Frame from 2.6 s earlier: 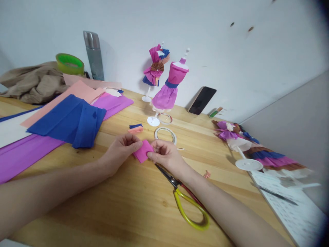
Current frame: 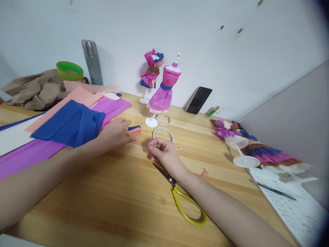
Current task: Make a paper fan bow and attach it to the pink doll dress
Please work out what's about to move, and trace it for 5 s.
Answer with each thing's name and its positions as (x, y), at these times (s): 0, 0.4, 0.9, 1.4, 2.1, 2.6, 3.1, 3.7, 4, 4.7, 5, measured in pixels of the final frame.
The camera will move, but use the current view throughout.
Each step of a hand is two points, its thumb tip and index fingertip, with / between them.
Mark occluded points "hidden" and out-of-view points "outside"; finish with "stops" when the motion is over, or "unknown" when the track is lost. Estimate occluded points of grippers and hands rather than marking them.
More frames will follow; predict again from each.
blue and peach pleated paper: (134, 130) (134, 131) (149, 140) (150, 140) (150, 139) (150, 141) (148, 142) (147, 144) (149, 142) (148, 144) (147, 141)
left hand: (136, 136)/(130, 130) (140, 130)/(132, 132) (152, 143)/(145, 144) (151, 136)/(144, 148) (152, 144)/(153, 140) (151, 143)/(144, 148) (150, 140)/(141, 147) (152, 150)/(139, 157) (149, 147)/(152, 144) (148, 147)/(142, 153) (147, 142)/(144, 146)
right hand: (147, 147)/(149, 149) (148, 146)/(149, 148) (150, 144)/(149, 141) (152, 142)/(150, 143) (153, 143)/(151, 141) (151, 142)/(150, 144) (150, 143)/(152, 147) (149, 145)/(149, 149) (152, 143)/(152, 146) (152, 144)/(154, 149) (148, 144)/(150, 148)

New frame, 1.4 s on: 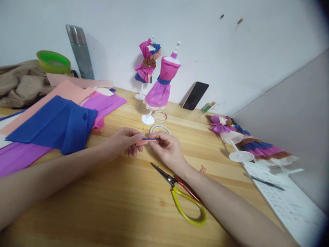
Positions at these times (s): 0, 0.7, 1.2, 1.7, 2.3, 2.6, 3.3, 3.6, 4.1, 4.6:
blue and peach pleated paper: (147, 140) (147, 139) (147, 141) (145, 142) (144, 145) (146, 142) (145, 144) (144, 140) (140, 142) (140, 142)
left hand: (148, 135)/(141, 148) (149, 144)/(150, 139) (148, 143)/(141, 147) (147, 139)/(137, 148) (149, 150)/(136, 158) (145, 147)/(148, 143) (144, 146)/(138, 153) (143, 141)/(141, 145) stops
right hand: (149, 142)/(147, 142) (150, 142)/(148, 141) (148, 142)/(147, 144) (147, 142)/(149, 146) (146, 145)/(146, 149) (149, 143)/(149, 145) (149, 143)/(151, 148) (145, 143)/(147, 147) (155, 137)/(155, 141) (163, 130)/(161, 130)

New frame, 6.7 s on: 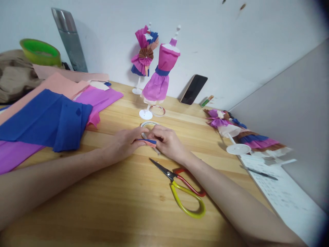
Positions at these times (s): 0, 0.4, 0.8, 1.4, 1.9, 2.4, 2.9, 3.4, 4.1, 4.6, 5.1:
blue and peach pleated paper: (147, 141) (149, 144) (149, 145) (146, 135) (145, 131) (138, 127) (142, 136) (140, 152) (150, 143) (149, 138) (148, 139)
thin white tape roll: (151, 130) (150, 130) (150, 130) (148, 128) (149, 131) (152, 133) (162, 126) (158, 126) (151, 132) (150, 133) (148, 135)
left hand: (146, 141)/(148, 136) (148, 144)/(149, 143) (143, 143)/(144, 145) (144, 136)/(140, 137) (144, 134)/(140, 133) (140, 128)/(133, 133) (139, 135)/(134, 140) (136, 148)/(132, 153) (146, 144)/(142, 145) (149, 138)/(141, 139) (149, 139)/(142, 139)
right hand: (148, 138)/(149, 143) (146, 140)/(148, 145) (145, 142)/(148, 146) (146, 140)/(142, 134) (144, 142)/(145, 140) (145, 139)/(146, 140) (147, 135)/(152, 140) (146, 139)/(150, 139) (145, 139)/(146, 137) (142, 147)/(144, 141) (147, 144)/(143, 136)

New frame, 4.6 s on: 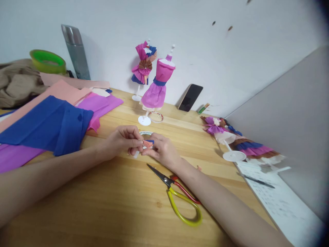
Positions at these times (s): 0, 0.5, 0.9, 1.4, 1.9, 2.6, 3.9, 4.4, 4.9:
blue and peach pleated paper: (147, 144) (146, 145) (144, 143) (139, 146) (144, 147) hidden (145, 145) (145, 143) (145, 142)
left hand: (146, 143)/(139, 145) (147, 144)/(140, 145) (144, 146)/(141, 148) (142, 148)/(141, 151) (143, 148)/(141, 147) (142, 145)/(139, 148) (143, 143)/(139, 147) (142, 140)/(141, 148) (137, 132)/(138, 139)
right hand: (141, 153)/(142, 147) (145, 150)/(142, 141) (146, 145)/(147, 146) (146, 147)/(145, 152) (147, 145)/(148, 151) (144, 149)/(140, 149) (141, 147)/(145, 147) (147, 143)/(150, 148) (147, 142)/(150, 148)

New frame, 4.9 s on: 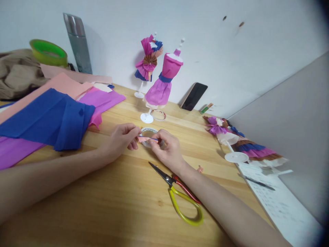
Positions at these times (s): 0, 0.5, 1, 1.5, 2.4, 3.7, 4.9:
blue and peach pleated paper: (148, 139) (147, 139) (147, 142) (146, 141) (141, 139) (135, 133) (136, 132)
scissors with yellow and red handles: (170, 181) (170, 181) (170, 181) (170, 181) (170, 181) (168, 180) (145, 149)
left hand: (140, 129)/(140, 136) (148, 141)/(140, 142) (145, 144)/(141, 149) (146, 144)/(143, 145) (148, 144)/(142, 140) (138, 136)/(137, 135) (136, 133)/(137, 136)
right hand: (149, 140)/(153, 146) (150, 140)/(152, 144) (149, 142)/(151, 148) (149, 143)/(145, 145) (154, 144)/(145, 146) (178, 185)/(161, 165) (150, 141)/(141, 153)

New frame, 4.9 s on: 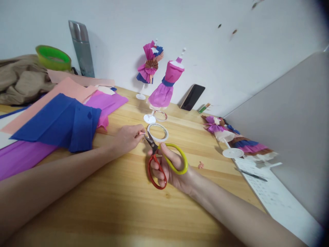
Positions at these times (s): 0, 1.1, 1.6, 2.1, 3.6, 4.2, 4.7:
blue and peach pleated paper: (142, 133) (141, 132) (141, 132) (139, 128) (144, 124) (140, 124) (136, 132)
thin white tape roll: (158, 132) (158, 132) (158, 132) (158, 132) (147, 134) (155, 135) (158, 135)
scissors with yellow and red handles: (155, 148) (153, 146) (153, 145) (152, 148) (151, 158) (152, 161) (152, 161)
left hand: (143, 134)/(144, 136) (142, 134)/(143, 135) (141, 133)/(144, 134) (142, 130)/(141, 130) (145, 124)/(144, 123) (144, 126)/(143, 123) (135, 133)/(142, 134)
right hand: (159, 141)/(149, 152) (157, 139)/(149, 150) (159, 140)/(150, 152) (156, 145)/(152, 156) (146, 155)/(149, 125) (168, 138)/(160, 142) (159, 147)/(153, 151)

